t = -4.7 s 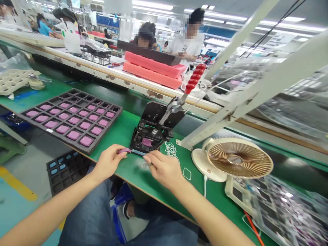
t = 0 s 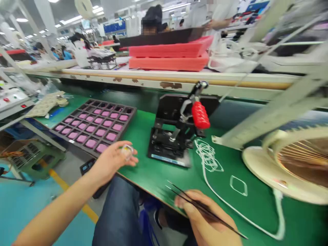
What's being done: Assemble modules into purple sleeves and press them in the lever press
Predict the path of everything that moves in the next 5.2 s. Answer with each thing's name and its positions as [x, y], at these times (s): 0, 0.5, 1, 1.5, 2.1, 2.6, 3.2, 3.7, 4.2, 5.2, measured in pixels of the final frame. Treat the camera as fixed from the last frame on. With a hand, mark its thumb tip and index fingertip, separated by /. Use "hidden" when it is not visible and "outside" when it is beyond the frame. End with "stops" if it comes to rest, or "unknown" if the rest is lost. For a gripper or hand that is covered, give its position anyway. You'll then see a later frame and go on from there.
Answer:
purple module with yellow battery: [127, 151] [174, 202] [173, 203] [174, 202] [177, 188] [172, 192] [249, 218] [236, 198] [171, 214] hidden
black tweezers: hidden outside outside outside [248, 174] [297, 203] [282, 202] [291, 202] [227, 147] hidden
tangle of white liner rings: [209, 156] [209, 156] [209, 156] [209, 156] [209, 156] [209, 156] [209, 156] [209, 156] [201, 145] [202, 118]
left hand: [130, 149]/[130, 143] [189, 208]/[181, 196] [187, 206]/[181, 196] [185, 205]/[180, 189] [177, 183]/[180, 178] [171, 187]/[170, 174] [252, 211]/[253, 210] [240, 193]/[241, 192] [170, 203]/[175, 198] unknown

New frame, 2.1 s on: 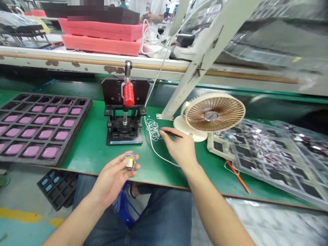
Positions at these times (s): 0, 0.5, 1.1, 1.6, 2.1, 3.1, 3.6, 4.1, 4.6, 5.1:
purple module with yellow battery: [130, 161] [128, 167] [172, 161] [166, 152] [127, 184] hidden hidden [141, 202] [139, 172] [127, 177]
black tweezers: [172, 134] [192, 143] [187, 145] [192, 143] [163, 119] [297, 160] [256, 141] [277, 143] [167, 187] [149, 182]
tangle of white liner rings: [153, 129] [153, 129] [153, 129] [153, 129] [151, 122] [157, 102] stops
small silver component: hidden hidden hidden hidden hidden hidden hidden [265, 140] [147, 186] [133, 183]
left hand: [129, 157]/[133, 152] [125, 163]/[126, 152] [173, 156]/[174, 156] [167, 148]/[169, 147] [125, 176]/[130, 170] unknown
right hand: [163, 132]/[162, 131] [182, 136]/[175, 143] [179, 141]/[176, 148] [184, 140]/[182, 142] [160, 121]/[160, 122] [272, 155]/[264, 157] [248, 144]/[243, 141] [264, 140]/[260, 143] [154, 187]/[148, 192] [138, 182]/[132, 187]

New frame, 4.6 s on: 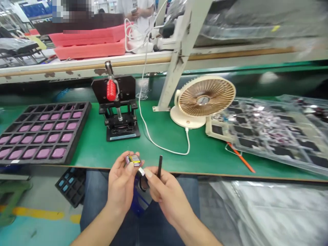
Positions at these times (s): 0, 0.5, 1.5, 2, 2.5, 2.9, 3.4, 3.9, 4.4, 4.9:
purple module with yellow battery: [134, 160] [124, 165] [132, 179] [149, 192] [164, 205] [158, 189] [136, 184] [136, 185] stops
black tweezers: [159, 169] [144, 168] outside outside outside [196, 222] [160, 201] [158, 213] [152, 215] [141, 202]
purple cover: hidden hidden hidden hidden hidden [169, 185] [139, 184] [139, 185] [136, 184] [134, 184]
small silver component: [141, 171] [130, 171] hidden hidden hidden hidden hidden hidden hidden hidden
left hand: [132, 163]/[129, 153] [127, 174]/[118, 163] [130, 186]/[124, 172] unknown
right hand: [147, 170]/[145, 177] [133, 168]/[131, 175] [135, 186]/[140, 189] outside outside [177, 199]/[178, 198] [143, 193]/[142, 188] [146, 194]/[138, 187] [153, 197]/[136, 188] [136, 193]/[135, 194]

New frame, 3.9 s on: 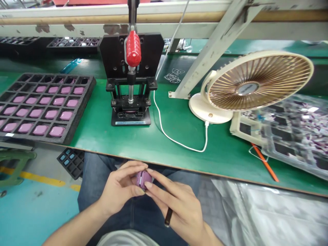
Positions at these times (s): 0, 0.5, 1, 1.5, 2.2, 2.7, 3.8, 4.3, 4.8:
red-handled press lever: [134, 49] [134, 49] [134, 49] [134, 49] [137, 37] [138, 56] stops
purple-cased module: hidden hidden hidden hidden hidden [130, 109] [69, 111] [34, 91] hidden
purple module with yellow battery: [143, 180] [142, 177] [139, 178] [133, 177] [132, 130] [103, 142] hidden hidden hidden
black tweezers: [169, 215] [158, 213] [147, 197] [147, 192] hidden hidden hidden hidden hidden
purple cover: [147, 180] [143, 177] [140, 177] [133, 176] [132, 129] [102, 141] hidden hidden hidden
left hand: [144, 193]/[144, 168] [144, 189]/[143, 166] [137, 177]/[136, 168] [127, 174]/[135, 171] [134, 129]/[138, 128] [104, 144]/[108, 139] [117, 106]/[125, 107] unknown
right hand: [153, 190]/[146, 183] [160, 192]/[143, 182] [142, 186]/[141, 187] [137, 168]/[145, 188] [116, 21]/[109, 8] [136, 117]/[133, 110] [69, 116]/[70, 109] [31, 91]/[36, 87] [11, 92]/[21, 88]

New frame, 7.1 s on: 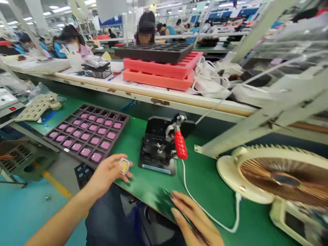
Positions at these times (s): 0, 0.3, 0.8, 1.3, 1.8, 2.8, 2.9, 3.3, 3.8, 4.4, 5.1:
purple module with yellow battery: [124, 166] [157, 202] [161, 203] [162, 197] [165, 199] [158, 204] [158, 203] [163, 199] [175, 221] [178, 227] [175, 199]
black tweezers: [186, 217] [195, 243] outside [202, 245] [207, 148] [186, 144] [188, 149] [229, 183] outside outside outside
white square liner ring: hidden hidden hidden [170, 197] [195, 144] [185, 138] [193, 140] stops
left hand: [125, 161]/[126, 156] [165, 202]/[162, 190] [170, 208]/[167, 194] [165, 196]/[165, 186] [168, 200]/[167, 194] [156, 196]/[162, 192] [156, 196]/[161, 193] [159, 191]/[162, 188] [177, 218]/[174, 206] [180, 220]/[176, 210] [172, 199]/[168, 184]
right hand: [174, 211]/[169, 200] [169, 217]/[168, 208] [172, 223]/[168, 213] [180, 218]/[182, 214] [200, 143]/[197, 142] [180, 139]/[181, 140] [182, 144]/[181, 145] [213, 170]/[201, 171] outside outside [197, 227]/[185, 221]

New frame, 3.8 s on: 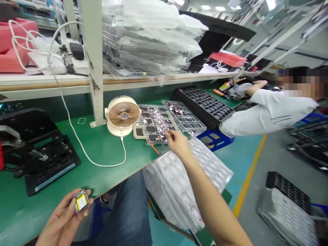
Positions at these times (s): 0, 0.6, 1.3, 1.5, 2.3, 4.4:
purple module with yellow battery: [81, 202] [86, 202] [62, 192] [45, 199] [43, 209] [108, 206]
black tweezers: [171, 134] [167, 127] [105, 183] [89, 188] [83, 195] [202, 148]
small silver component: hidden hidden [82, 195] [61, 203] [58, 209] hidden
left hand: [78, 199]/[80, 189] [83, 197]/[84, 190] [56, 197]/[52, 185] [42, 211]/[33, 195] [47, 221]/[32, 214] [103, 203]/[104, 190]
right hand: [165, 133]/[163, 135] [164, 125]/[164, 126] [84, 193]/[85, 194] [62, 201]/[67, 204] [59, 205]/[64, 210] [196, 145]/[198, 150]

